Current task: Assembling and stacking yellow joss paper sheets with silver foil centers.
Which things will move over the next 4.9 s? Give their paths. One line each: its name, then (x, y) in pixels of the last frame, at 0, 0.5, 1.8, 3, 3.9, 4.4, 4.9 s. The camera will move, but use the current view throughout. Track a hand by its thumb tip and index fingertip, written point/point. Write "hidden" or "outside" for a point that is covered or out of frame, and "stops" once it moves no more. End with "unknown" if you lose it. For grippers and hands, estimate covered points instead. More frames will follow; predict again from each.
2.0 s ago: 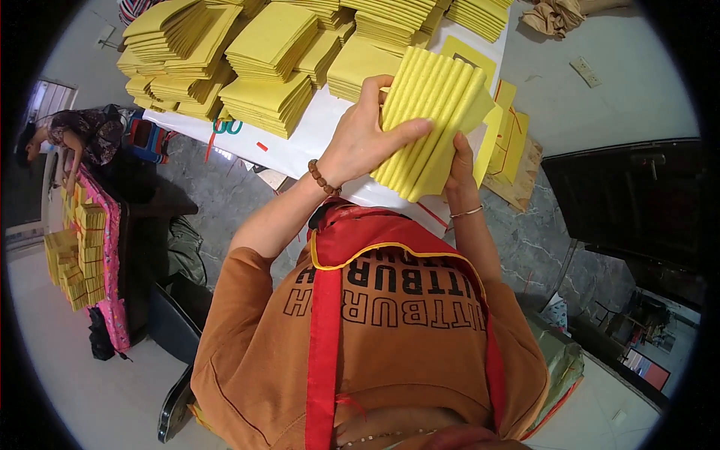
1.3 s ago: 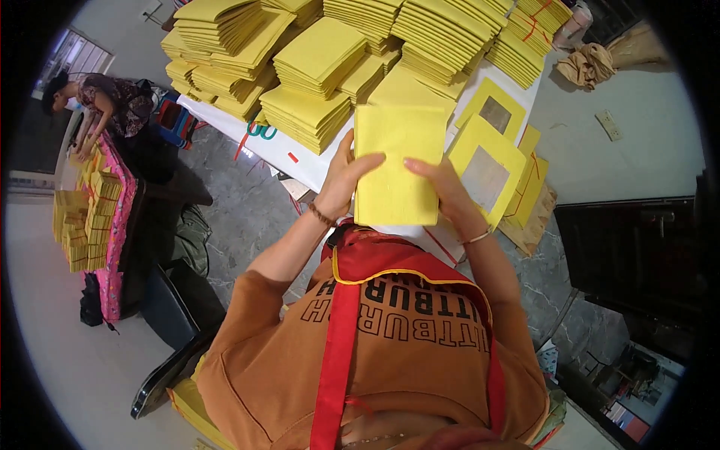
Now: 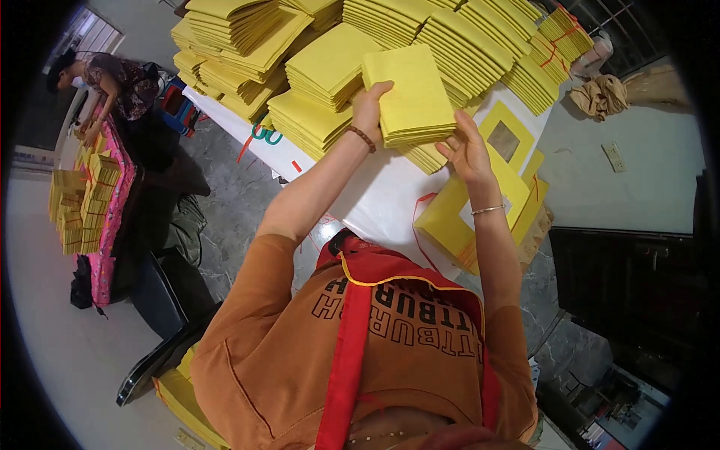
left hand: (390, 83)/(398, 84) (397, 92)/(387, 92) (384, 91)/(357, 97) (429, 189)/(433, 185) (444, 241)/(453, 232) (450, 231)/(450, 227) (450, 212)/(450, 209)
right hand: (459, 114)/(455, 110) (461, 110)/(459, 113) (438, 111)/(433, 110) (509, 223)/(516, 209) (479, 241)/(480, 236) (498, 244)/(482, 237) (478, 245)/(488, 230)

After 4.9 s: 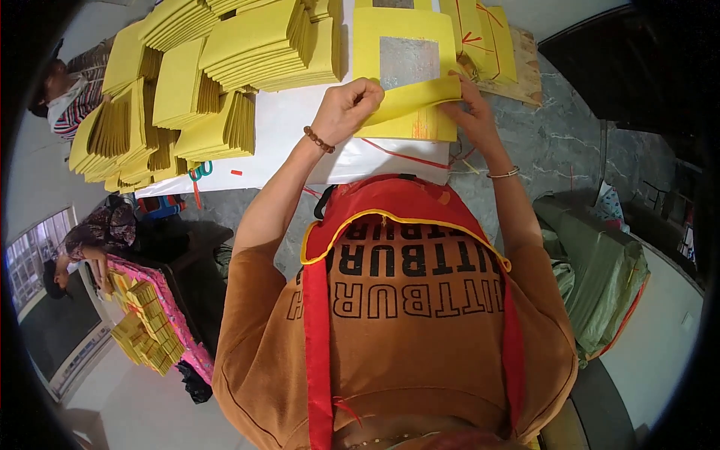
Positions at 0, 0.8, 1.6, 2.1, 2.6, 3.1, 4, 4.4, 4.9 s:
yellow joss paper sheet with silver foil: (407, 67) (409, 93) (406, 70) (405, 68) (404, 69) (408, 65) (254, 27) (256, 28) (264, 33)
left hand: (377, 100)/(379, 96) (366, 124)/(375, 112) (366, 69)/(354, 81) (397, 80)/(383, 52) (426, 104)/(426, 64) (416, 114)/(422, 77) (247, 43)/(262, 15) (250, 48)/(265, 24) (252, 67)/(272, 28)
right hand: (442, 108)/(440, 86) (442, 132)/(440, 120) (438, 88)/(445, 68) (440, 87)/(448, 65) (439, 99)/(454, 75) (421, 121)/(431, 88) (478, 83)/(466, 72) (469, 88)/(462, 77) (464, 86)/(458, 75)

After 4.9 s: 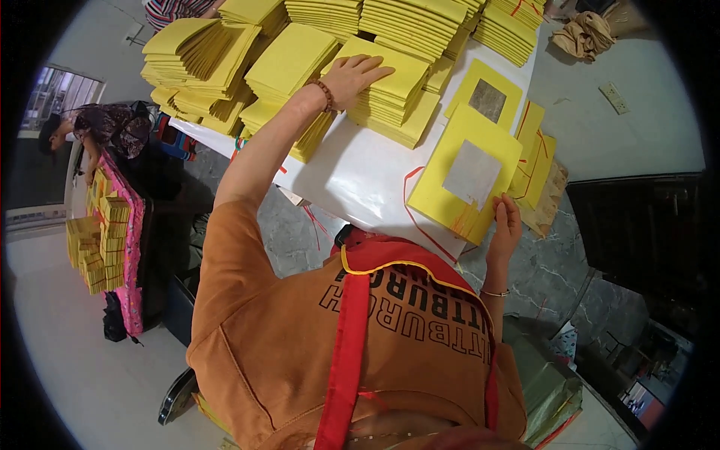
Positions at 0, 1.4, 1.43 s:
left hand: (352, 90)/(390, 70) (440, 184)/(437, 147) (440, 184)/(438, 148)
right hand: (502, 205)/(502, 194) (479, 208)/(495, 189) (478, 209)/(491, 192)

